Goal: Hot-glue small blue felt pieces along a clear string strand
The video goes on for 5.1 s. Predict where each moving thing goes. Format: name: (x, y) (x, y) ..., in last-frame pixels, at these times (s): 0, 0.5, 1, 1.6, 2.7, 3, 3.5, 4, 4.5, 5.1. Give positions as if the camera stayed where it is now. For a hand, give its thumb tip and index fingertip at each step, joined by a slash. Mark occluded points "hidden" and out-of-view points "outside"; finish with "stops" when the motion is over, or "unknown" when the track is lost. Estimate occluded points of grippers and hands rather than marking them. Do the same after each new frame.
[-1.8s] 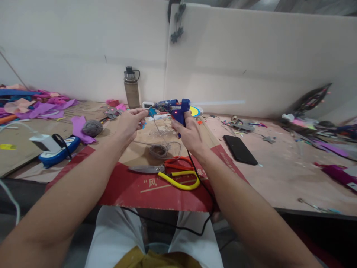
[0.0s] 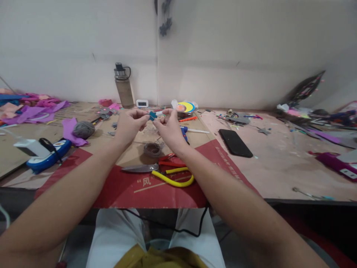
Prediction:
small blue felt star: (152, 116) (154, 116) (153, 118) (155, 121) (156, 123) (156, 124) (156, 124) (155, 127) (152, 124) (153, 123)
left hand: (150, 116)/(149, 117) (153, 116)/(152, 115) (154, 117)/(152, 117) (154, 120)/(153, 119) (156, 122)/(157, 121) (156, 121)/(156, 122) (156, 120)/(157, 121) (157, 120)/(155, 123) (154, 119)/(151, 121) (153, 117)/(151, 121)
right hand: (152, 120)/(160, 112) (158, 115)/(159, 119) (158, 115)/(159, 121) (160, 116)/(160, 120) (159, 116)/(159, 119) (158, 117)/(159, 120) stops

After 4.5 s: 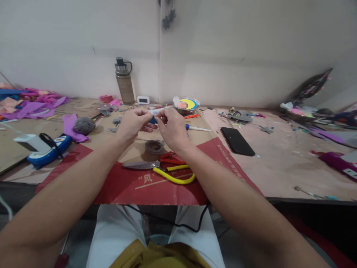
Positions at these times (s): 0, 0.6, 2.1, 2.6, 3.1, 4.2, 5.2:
small blue felt star: (153, 121) (154, 119) (154, 118) (153, 117) (156, 117) (159, 119) (158, 113)

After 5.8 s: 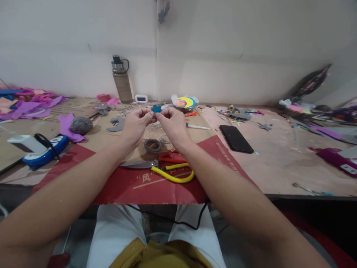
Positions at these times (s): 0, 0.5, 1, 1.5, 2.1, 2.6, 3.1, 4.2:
small blue felt star: (156, 109) (157, 107) (158, 111) (152, 115) (148, 110) (152, 112) (155, 124) (153, 119)
left hand: (155, 112)/(153, 115) (156, 111)/(155, 112) (153, 113)/(155, 112) (156, 120)/(153, 118) (153, 113)/(148, 113) (158, 115)/(155, 114) (156, 120)/(158, 120) (153, 114)/(151, 116)
right hand: (157, 113)/(158, 117) (154, 109)/(161, 116) (159, 115)/(165, 119) (156, 119)/(158, 120) (156, 112)/(157, 117) (160, 113)/(159, 114) (159, 122)/(159, 124) (156, 114)/(157, 117)

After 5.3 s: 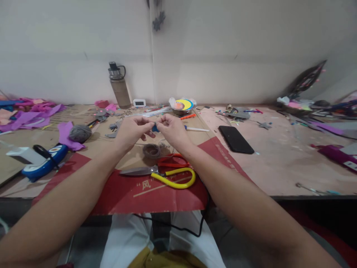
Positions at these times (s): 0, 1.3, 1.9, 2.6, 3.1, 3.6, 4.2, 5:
blue hot glue gun: (186, 128) (186, 128) (186, 128) (186, 128) (186, 128) (186, 128) (179, 120) (165, 104)
small blue felt star: (155, 127) (156, 126) (156, 125) (156, 124) (154, 124) (149, 120) (142, 115) (139, 113)
left hand: (157, 124)/(155, 126) (155, 122)/(154, 124) (156, 123)/(154, 122) (157, 125)/(155, 123) (155, 122)/(153, 122) (148, 118)/(146, 119) (142, 114)/(141, 114) (139, 113)/(138, 113)
right hand: (156, 124)/(158, 126) (157, 122)/(160, 125) (158, 123)/(160, 126) (157, 122)/(163, 125) (154, 123)/(158, 124) (183, 115)/(177, 117) unknown

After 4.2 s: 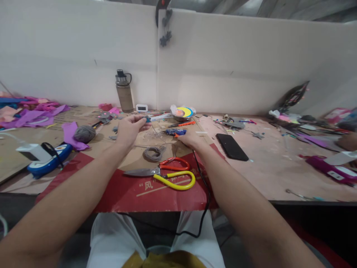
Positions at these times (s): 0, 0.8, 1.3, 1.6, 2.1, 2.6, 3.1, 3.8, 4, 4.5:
blue hot glue gun: (182, 125) (172, 110) stops

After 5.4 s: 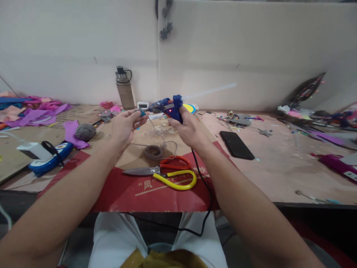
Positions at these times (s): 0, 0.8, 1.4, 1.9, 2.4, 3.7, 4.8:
blue hot glue gun: (173, 107) (182, 128) (192, 134) stops
small blue felt star: (142, 113) (144, 117) (154, 120) (154, 122) (157, 124) (161, 126) (158, 131)
left hand: (141, 112)/(140, 113) (145, 113)/(143, 115) (154, 118)/(152, 118) (155, 120)/(153, 121) (156, 120)/(156, 122) (146, 123)/(150, 125) (157, 124)/(157, 126)
right hand: (169, 119)/(168, 110) (180, 130)/(186, 129) (157, 120)/(158, 119) (158, 119)/(160, 122) (160, 118)/(160, 122) (164, 121)/(165, 126) (161, 127)/(162, 130)

